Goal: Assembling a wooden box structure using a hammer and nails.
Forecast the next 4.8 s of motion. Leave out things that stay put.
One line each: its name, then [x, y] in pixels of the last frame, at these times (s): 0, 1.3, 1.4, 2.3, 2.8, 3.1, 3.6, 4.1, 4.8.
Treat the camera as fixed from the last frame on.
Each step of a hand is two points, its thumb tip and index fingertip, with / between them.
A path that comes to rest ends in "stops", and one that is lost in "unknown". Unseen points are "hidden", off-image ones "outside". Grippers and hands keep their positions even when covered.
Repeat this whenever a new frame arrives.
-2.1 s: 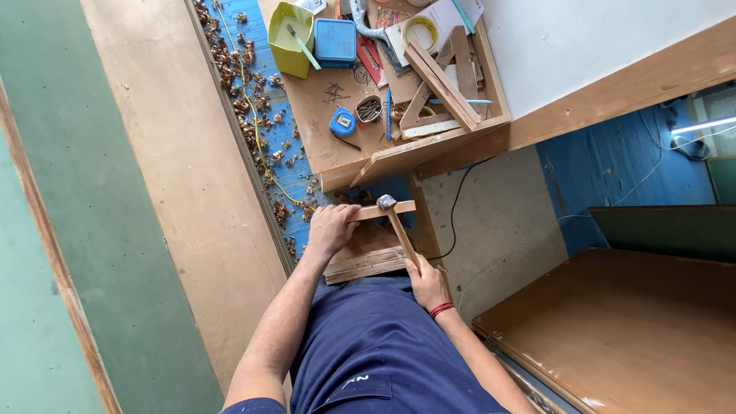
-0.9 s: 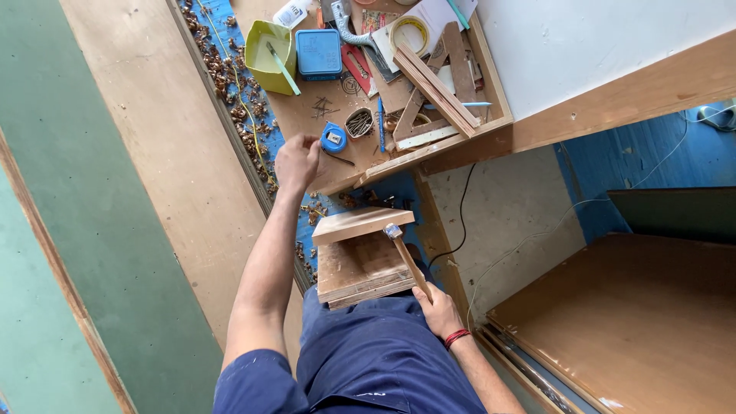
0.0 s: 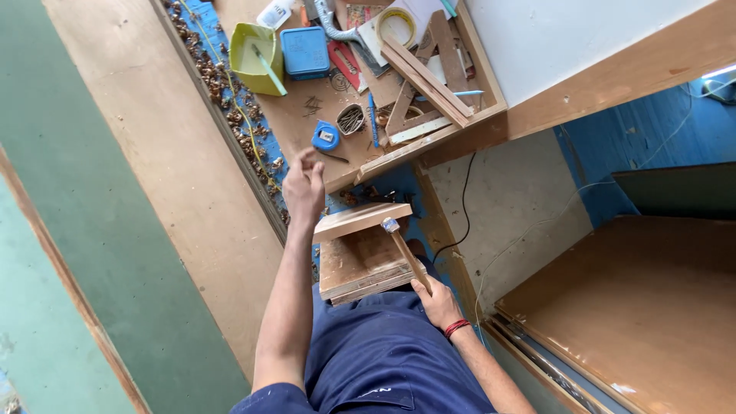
wooden-handled hammer: [405, 252] [407, 247] [407, 246] [406, 247] [365, 254] [359, 253] [361, 253] [378, 247] [371, 252]
left hand: [320, 164]/[314, 154] [321, 231]/[322, 228] [322, 232]/[322, 228] [320, 230]/[322, 228] [319, 233]/[322, 229] [320, 235]/[323, 232] [320, 235]/[320, 231] [325, 247]/[316, 233] [318, 238]/[313, 229]
right hand: [414, 280]/[416, 276] [412, 275]/[420, 283] [412, 275]/[420, 283] [414, 277]/[419, 275] [386, 283]/[388, 273] [377, 280]/[381, 271] [381, 280]/[384, 272] [395, 277]/[396, 268] [389, 284]/[394, 287]

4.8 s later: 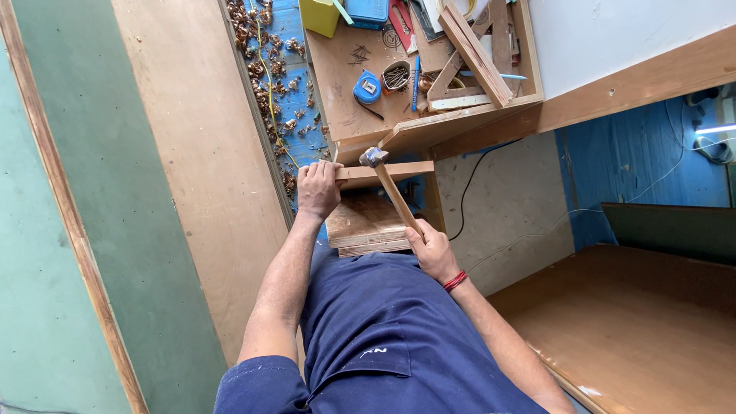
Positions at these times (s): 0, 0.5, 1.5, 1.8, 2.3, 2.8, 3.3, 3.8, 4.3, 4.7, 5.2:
wooden-handled hammer: [394, 194] [389, 190] [384, 189] [394, 202] [392, 203] [404, 186] [391, 184] [387, 185] [378, 191] [382, 199] [383, 201]
right hand: [407, 228]/[408, 235] [403, 223]/[405, 227] [402, 222]/[405, 227] [409, 230]/[410, 227] [409, 231]/[409, 224] [414, 220]/[412, 229] [405, 219]/[407, 226] [400, 214]/[407, 225] [394, 221]/[399, 225] [401, 225]/[407, 226] [399, 227]/[402, 224]

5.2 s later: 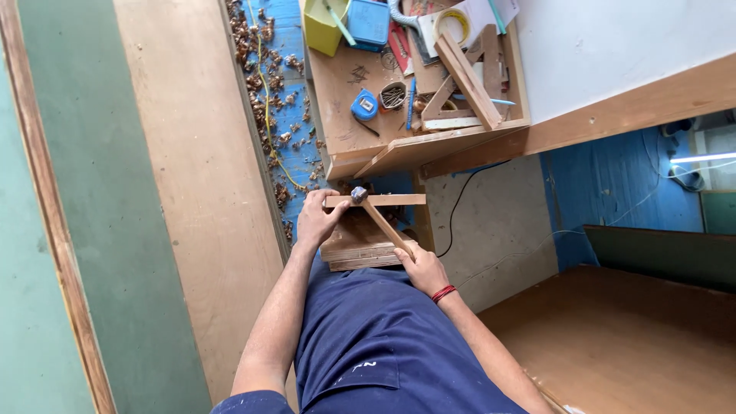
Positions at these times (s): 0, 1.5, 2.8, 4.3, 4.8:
wooden-handled hammer: [382, 222] [449, 333] [436, 336] [433, 166] [448, 206]
edge-trimmed wooden panel: [375, 200] [403, 156] stops
stack of plywood pieces: [362, 245] [362, 245] [362, 245] [400, 204] [436, 161]
left hand: [346, 203]/[336, 195] [393, 94]/[391, 94] [381, 98]/[376, 98] [371, 212]/[362, 206] outside
right hand: [397, 249]/[400, 245] [444, 334]/[431, 341] [429, 341]/[421, 355] [430, 192]/[431, 205] [433, 233]/[431, 237]

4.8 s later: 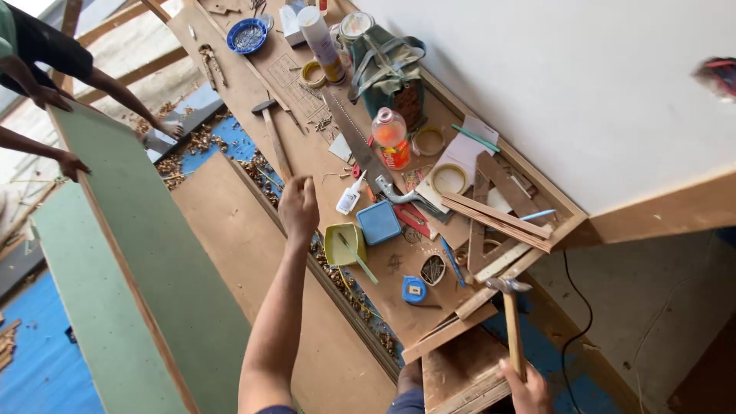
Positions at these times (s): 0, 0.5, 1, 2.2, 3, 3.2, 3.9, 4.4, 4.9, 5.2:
wooden-handled hammer: [513, 328] [547, 388] [508, 410] outside outside [550, 413] [477, 365] [479, 364] [477, 363] [482, 372]
edge-trimmed wooden panel: [450, 332] [450, 332] [450, 332] [450, 332] outside outside outside [454, 413] outside outside
stack of plywood pieces: [466, 375] [466, 375] [466, 375] outside outside stops
dark metal nail punch: [298, 125] [298, 125] [343, 104] outside [420, 389] [416, 387] [398, 388] [442, 385] [460, 402] [462, 398]
left hand: [309, 180]/[307, 178] [335, 111]/[327, 114] [335, 114]/[334, 122] outside [409, 406]/[411, 397] [404, 405]/[409, 399] [398, 411]/[404, 405] [452, 409]/[453, 395] [469, 410]/[470, 404] [471, 409]/[475, 403]
right hand: [502, 367]/[502, 367] [509, 407]/[507, 408] outside outside outside outside [478, 396]/[486, 387] [478, 394]/[486, 390] [476, 394]/[485, 391] [484, 405]/[490, 396]

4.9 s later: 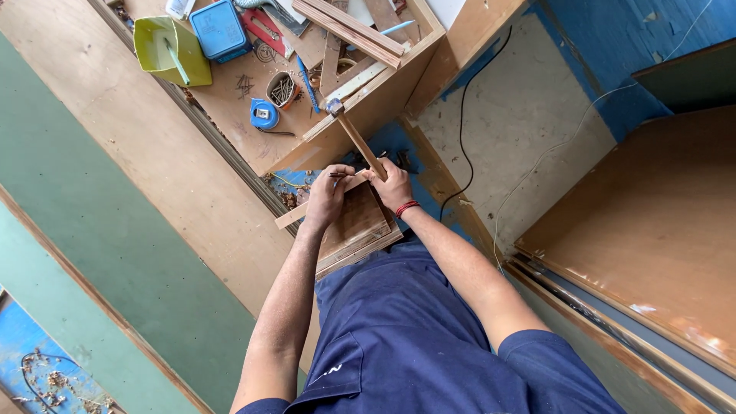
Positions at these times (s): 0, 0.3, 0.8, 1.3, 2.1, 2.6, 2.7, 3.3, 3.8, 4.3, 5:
wooden-handled hammer: [358, 140] [358, 140] [424, 206] [419, 198] [407, 201] [405, 200] [405, 200] [398, 202] [406, 201] [406, 203] [395, 203]
dark metal nail punch: [342, 175] [343, 170] [347, 169] [345, 169] [350, 168] [348, 165] [348, 165] [357, 171] [357, 168] [359, 169] hidden
right hand: [362, 171]/[374, 170] [366, 171]/[375, 168] [433, 239]/[433, 240] [430, 238]/[429, 236] [424, 234]/[425, 234] [421, 233]/[422, 231] [422, 233]/[422, 231] [418, 230]/[420, 229] [423, 232]/[425, 231] [423, 233]/[424, 232] [416, 233]/[420, 229]

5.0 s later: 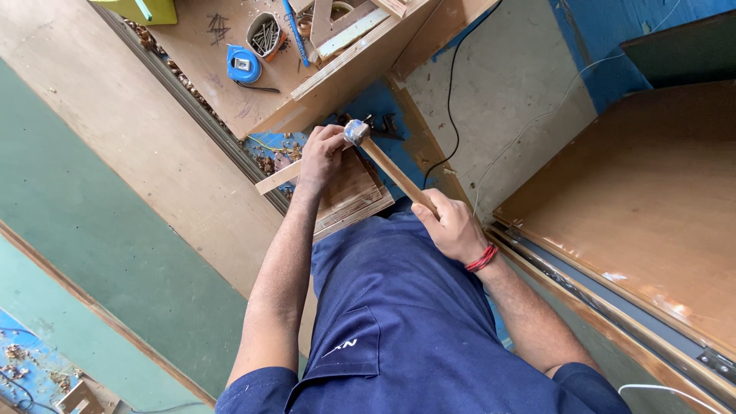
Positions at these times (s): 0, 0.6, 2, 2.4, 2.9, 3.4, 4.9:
wooden-handled hammer: [393, 173] [394, 177] [402, 170] [392, 172] [412, 185] [404, 155] [395, 168]

